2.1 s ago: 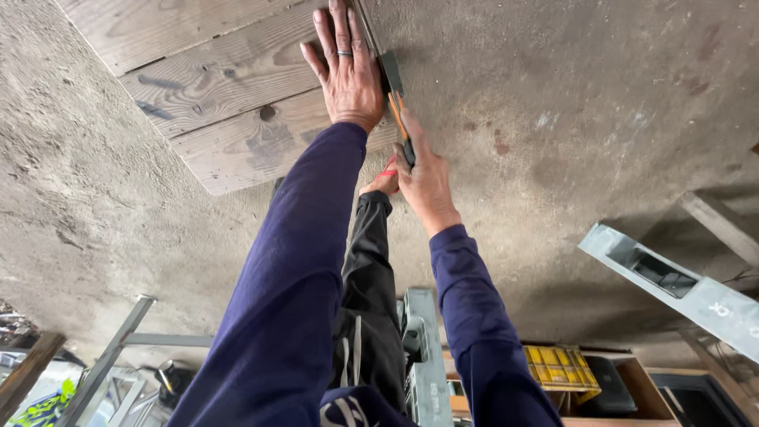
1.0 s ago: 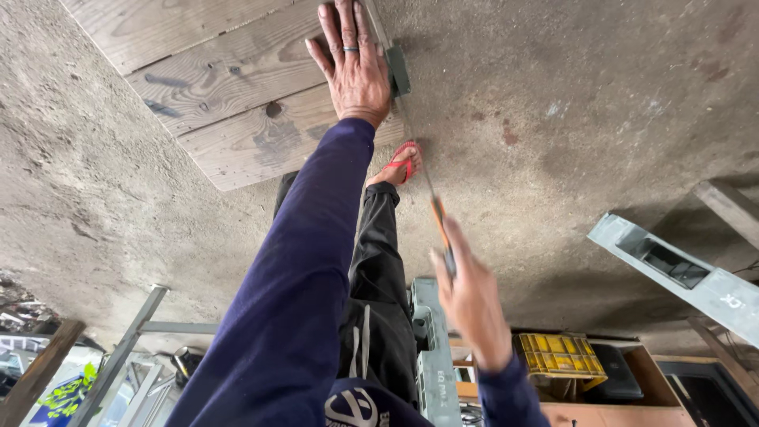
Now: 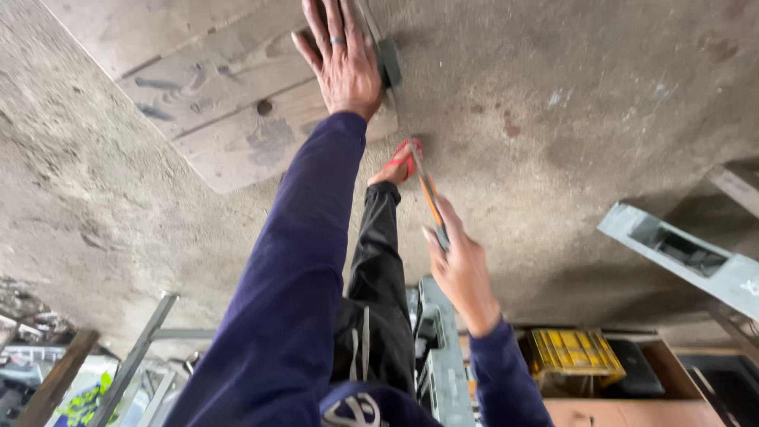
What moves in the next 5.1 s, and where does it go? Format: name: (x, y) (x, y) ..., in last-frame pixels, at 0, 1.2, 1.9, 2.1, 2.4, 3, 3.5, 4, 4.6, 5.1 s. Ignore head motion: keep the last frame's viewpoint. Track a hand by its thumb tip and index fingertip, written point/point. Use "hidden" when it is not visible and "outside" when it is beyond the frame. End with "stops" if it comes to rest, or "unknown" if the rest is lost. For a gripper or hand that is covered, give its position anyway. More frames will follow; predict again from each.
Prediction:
hand saw with orange handle: (422, 176) (404, 145) (407, 120) (429, 191) (423, 130) (542, 306) outside outside outside outside
gray-green rectangular plastic patch: (389, 63) (389, 80) (395, 57) (394, 68) (390, 70) (507, 270) outside outside outside outside
gray-green plastic offcut: hidden (377, 93) (381, 83) (382, 80) (373, 85) (475, 281) outside outside hidden hidden
left hand: (366, 37)/outside (397, 30)/(372, 35) (401, 29)/(380, 17) (403, 33)/(380, 22) (391, 40)/(371, 29) (529, 249)/(498, 242) outside outside outside outside
right hand: (425, 227)/(441, 190) (403, 191)/(419, 152) (412, 190)/(426, 151) (422, 244)/(439, 209) (422, 180)/(441, 145) (483, 344)/(485, 314) outside outside outside outside

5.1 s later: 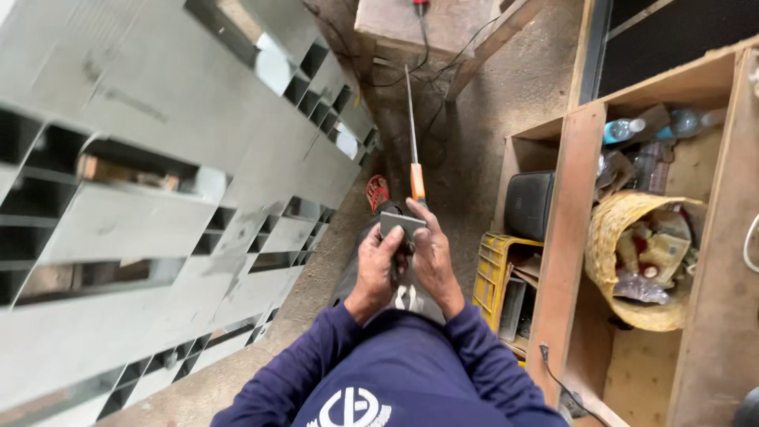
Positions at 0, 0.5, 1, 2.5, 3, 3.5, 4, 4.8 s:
hand saw with orange handle: (415, 154) (456, 18) outside hidden outside stops
gray-green rectangular plastic patch: (402, 227) (417, 23) outside outside outside outside outside hidden
left hand: (398, 230)/(403, 230) (412, 25)/(414, 30) outside outside outside outside outside outside
right hand: (422, 232)/(414, 203) (444, 43)/(454, 23) (436, 9)/outside outside outside outside outside outside

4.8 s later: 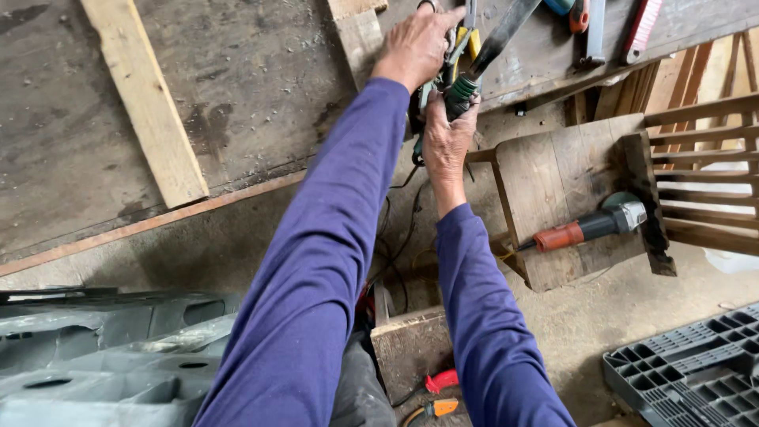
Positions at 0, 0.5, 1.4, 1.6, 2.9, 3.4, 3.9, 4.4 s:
large soldering iron with green handle: (477, 69) (459, 77) outside outside outside outside outside outside
small crumpled gray rag: (421, 55) (403, 65) outside outside outside stops
left hand: (433, 33)/(460, 10) (396, 65)/(403, 62) outside outside outside outside outside outside
right hand: (435, 90)/(451, 83) (427, 109)/(441, 100) outside outside outside outside outside outside

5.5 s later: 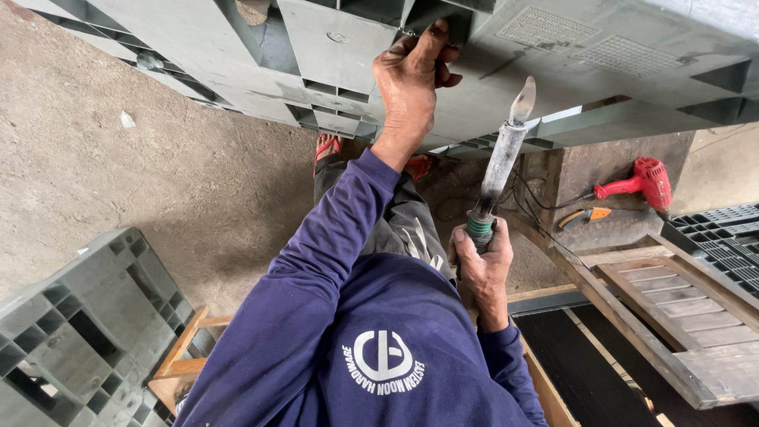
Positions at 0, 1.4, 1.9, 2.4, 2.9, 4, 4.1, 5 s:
gray-green rectangular plastic patch: (439, 21) (445, 17) (448, 15) (445, 17) (445, 9) (445, 18) (445, 17) (416, 98)
large soldering iron with green handle: (489, 197) (479, 203) (484, 201) (486, 195) (496, 189) (485, 194) (485, 193) (520, 159)
left hand: (438, 27)/(447, 37) (440, 17)/(438, 32) (440, 14)/(451, 18) (435, 14)/(445, 18) (438, 2)/(447, 23) (408, 42)/outside (403, 51)/(427, 6) (413, 79)/(418, 75)
right hand: (460, 230)/(473, 217) (448, 240)/(459, 224) (452, 237)/(463, 222) (455, 227)/(466, 211) (461, 227)/(473, 210) (454, 228)/(465, 213) (454, 229)/(465, 214) (459, 188)/(483, 172)

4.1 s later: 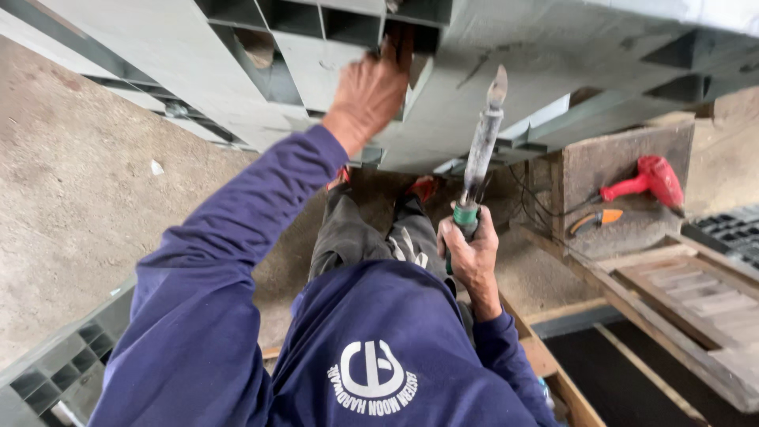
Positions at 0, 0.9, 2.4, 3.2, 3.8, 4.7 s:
gray-green rectangular plastic patch: (419, 39) (395, 104) (411, 44) (416, 39) (417, 37) (421, 45)
large soldering iron with green handle: (472, 186) (496, 150) (469, 182) (472, 179) (479, 179) (464, 201)
left hand: (387, 72)/(402, 32) (389, 88)/(397, 86) (395, 43)/(406, 58) (410, 37)/(420, 43) (410, 35)/(415, 56) (407, 47)/(412, 54)
right hand: (447, 222)/(455, 208) (445, 182)/(465, 165) (436, 212)/(450, 196) (441, 210)/(454, 194) (453, 212)/(466, 196) (456, 233)/(468, 213)

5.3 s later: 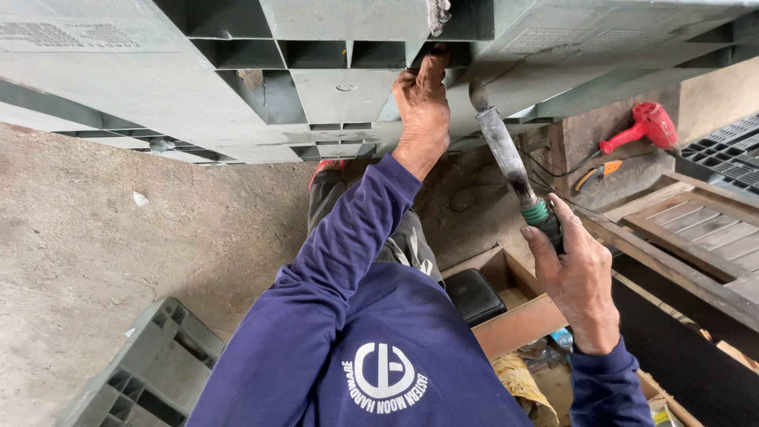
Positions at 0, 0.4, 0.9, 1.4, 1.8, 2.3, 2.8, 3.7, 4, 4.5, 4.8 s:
large soldering iron with green handle: (522, 184) (535, 186) (527, 161) (521, 152) (526, 153) (531, 157) (533, 156) (521, 172) (517, 163) (516, 154) (521, 151)
left hand: (432, 59)/(437, 70) (439, 56)/(446, 81) (440, 64)/(446, 82) (446, 62)/(447, 84) (436, 63)/(447, 67) (445, 100)/(433, 51) (414, 90)/(428, 53) (438, 73)/(433, 44) (436, 73)/(433, 40) (437, 73)/(434, 43) (432, 79)/(439, 38)
right hand: (525, 228)/(554, 193) (542, 229)/(571, 194) (539, 211)/(570, 170) (534, 205)/(574, 164) (541, 209)/(584, 176) (544, 216)/(584, 196) (543, 213)/(586, 202) (531, 225)/(569, 190) (525, 219)/(567, 180) (521, 204)/(567, 213) (526, 209)/(578, 207)

